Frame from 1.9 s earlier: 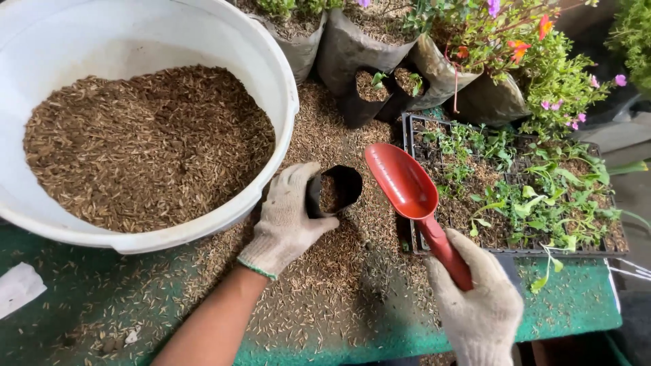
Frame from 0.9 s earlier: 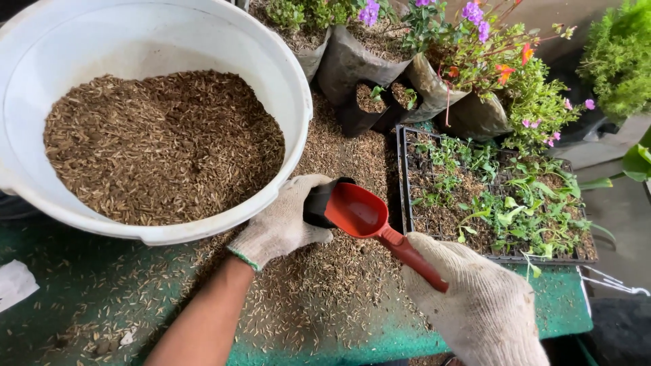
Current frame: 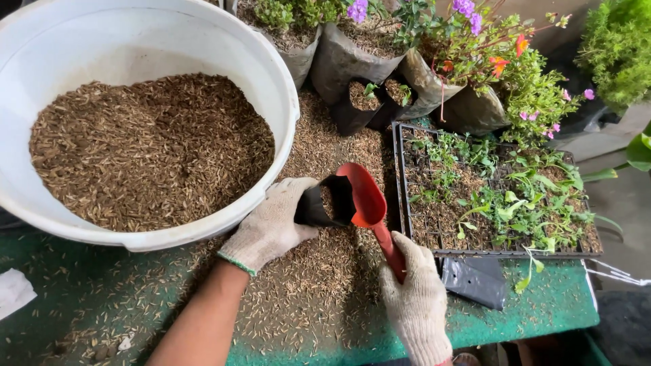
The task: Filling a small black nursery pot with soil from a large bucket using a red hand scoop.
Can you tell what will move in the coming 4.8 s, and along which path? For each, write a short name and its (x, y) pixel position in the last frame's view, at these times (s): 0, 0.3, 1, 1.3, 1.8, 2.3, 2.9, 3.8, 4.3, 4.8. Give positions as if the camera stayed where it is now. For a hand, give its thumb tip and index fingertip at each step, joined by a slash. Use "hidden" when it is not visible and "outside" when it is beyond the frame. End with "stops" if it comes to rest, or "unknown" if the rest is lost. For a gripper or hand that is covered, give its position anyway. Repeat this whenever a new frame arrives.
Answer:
red hand scoop: (372, 213) (366, 216) (357, 216) (360, 215) (365, 207) (372, 201) (388, 202) (172, 119) (178, 143) (222, 100)
small black nursery pot: (325, 202) (341, 203) (329, 202) (325, 204) (321, 202) (320, 187) (319, 182) (313, 195) (310, 201) (319, 184)
left hand: (317, 232)/(321, 186) (363, 249)/(333, 177) (353, 229)/(302, 157) (324, 244)/(311, 170) (318, 182)/(319, 181) (309, 177)/(306, 165) (334, 207)/(311, 175) (336, 210)/(313, 182) (336, 208)/(308, 189) (335, 208)/(318, 175)
right hand: (386, 267)/(395, 235) (371, 264)/(383, 237) (363, 262)/(379, 239) (364, 262)/(378, 239) (367, 253)/(382, 225) (366, 246)/(384, 224) (376, 244)/(396, 227) (223, 126)/(221, 114) (239, 153)/(233, 167) (265, 145)/(248, 94)

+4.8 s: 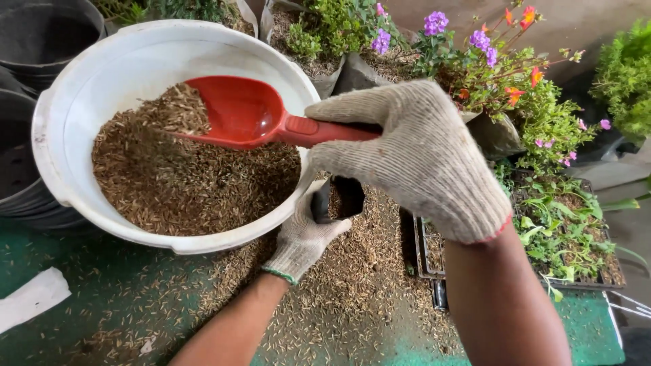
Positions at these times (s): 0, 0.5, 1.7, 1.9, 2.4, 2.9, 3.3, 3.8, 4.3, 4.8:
red hand scoop: (267, 120) (336, 124) (450, 172) (473, 209) (429, 230) (410, 221) (405, 220) (388, 220) stops
small black nursery pot: (338, 199) (338, 197) (350, 211) (345, 209) (341, 208) (336, 209) stops
left hand: (352, 223)/(336, 191) (350, 223)/(336, 186) (350, 231)/(339, 196) (349, 236)/(333, 183) (346, 231)/(339, 190) (346, 233)/(349, 198) (346, 237)/(349, 193) (351, 234)/(354, 194) (342, 236)/(344, 192) (344, 240)/(341, 188)
right hand: (301, 160)/(288, 116) (373, 175)/(380, 134) (470, 237)/(483, 195) (487, 264)/(501, 229) (460, 276)/(465, 244) (443, 261)/(444, 230) (445, 258)/(441, 226) (422, 259)/(415, 240) (425, 249)/(424, 244) (420, 252)/(429, 248)

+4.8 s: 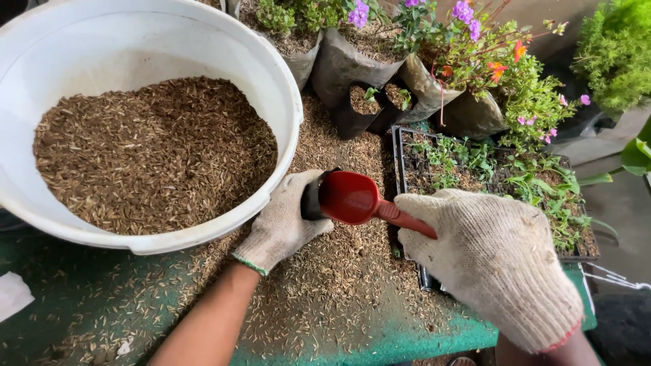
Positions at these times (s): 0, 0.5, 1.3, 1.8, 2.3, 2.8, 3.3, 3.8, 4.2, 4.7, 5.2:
red hand scoop: (368, 201) (370, 203) (361, 206) (364, 208) (394, 209) (366, 216) (360, 212) (371, 201) (367, 206) (394, 206) (387, 225)
small black nursery pot: (314, 197) (313, 198) (310, 199) (311, 199) (330, 197) (320, 197) (324, 202) (331, 209) (325, 196) (317, 191) (307, 194)
left hand: (328, 227)/(323, 175) (329, 225)/(328, 170) (334, 226)/(322, 168) (329, 225)/(324, 167) (345, 223)/(336, 199) (322, 234)/(298, 164) (327, 242)/(321, 195) (345, 239)/(334, 184) (335, 221)/(317, 169) (304, 177)/(299, 160) (295, 173)/(305, 164)
right hand: (403, 238)/(412, 233) (400, 242)/(395, 226) (390, 243)/(382, 221) (396, 248)/(388, 230) (398, 260)/(411, 228) (372, 263)/(385, 236) (367, 259)/(378, 229) (374, 253)/(389, 219) (366, 257)/(384, 225) (392, 260)/(415, 236) (430, 281)/(430, 238)

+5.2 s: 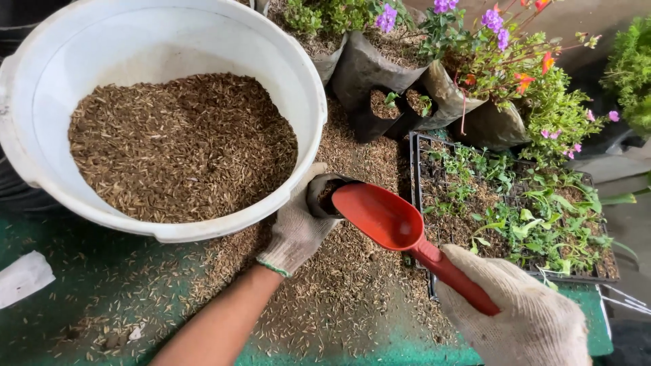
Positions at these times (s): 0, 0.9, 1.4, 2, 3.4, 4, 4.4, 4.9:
red hand scoop: (405, 234) (380, 219) (391, 224) (420, 207) (366, 211) (368, 210) (367, 211) (432, 196)
left hand: (314, 176)/(325, 167) (341, 201)/(334, 170) (313, 173)/(322, 171) (348, 210)/(320, 209) (347, 226)/(340, 186) (359, 230)/(338, 186) (355, 229)/(334, 182) (350, 221)/(337, 177)
right hand: (447, 295)/(449, 250) (415, 270)/(412, 250) (436, 278)/(435, 231) (426, 267)/(438, 233) (366, 255)/(381, 232) (368, 257)/(383, 233) (371, 258)/(382, 232) (413, 249)/(426, 227)

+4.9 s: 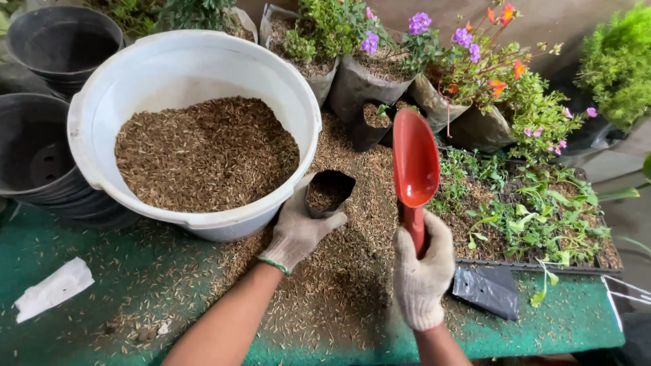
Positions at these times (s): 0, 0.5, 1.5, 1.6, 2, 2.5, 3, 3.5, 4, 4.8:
red hand scoop: (415, 186) (248, 105) (232, 149) (233, 148) (235, 127) (294, 108) (335, 121) (436, 213) (409, 220) (403, 210)
left hand: (346, 216)/(333, 178) (336, 220)/(325, 201) (340, 221)/(326, 200) (338, 214)/(324, 190) (334, 218)/(326, 180) (335, 221)/(328, 197) (340, 219)/(333, 185) (338, 215)/(317, 176) (321, 179)/(324, 183) (323, 186)/(320, 179)
right hand: (400, 233)/(413, 216) (297, 125)/(297, 108) (273, 165)/(263, 148) (272, 165)/(261, 144) (283, 147)/(266, 127) (329, 159)/(339, 119) (367, 181)/(375, 143) (460, 263)/(465, 233) (441, 265)/(444, 231) (439, 246)/(437, 217)

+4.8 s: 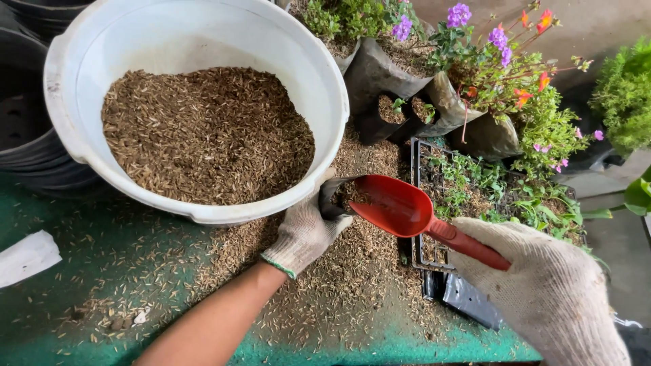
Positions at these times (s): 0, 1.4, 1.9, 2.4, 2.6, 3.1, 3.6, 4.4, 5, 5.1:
red hand scoop: (420, 218) (398, 214) (403, 216) (404, 218) (443, 217) (387, 175) (389, 162) (366, 199) (432, 228) (442, 238)
small black nursery pot: (337, 198) (330, 199) (330, 196) (330, 199) (346, 197) (369, 236) (364, 215) (355, 232) (341, 209) (345, 202)
left hand: (332, 181)/(330, 173) (338, 195)/(335, 171) (331, 184)/(327, 166) (353, 225)/(338, 173) (358, 223)/(340, 175) (381, 262)/(380, 203) (381, 244)/(386, 204) (388, 235)/(369, 207) (366, 230)/(350, 186) (362, 236)/(353, 189)
right hand: (456, 261)/(455, 229) (428, 256)/(423, 233) (433, 259)/(430, 227) (433, 265)/(434, 230) (469, 274)/(470, 244) (386, 232)/(396, 223) (384, 219)/(394, 219) (384, 244)/(389, 238) (460, 271)/(473, 242) (475, 282)/(483, 250)

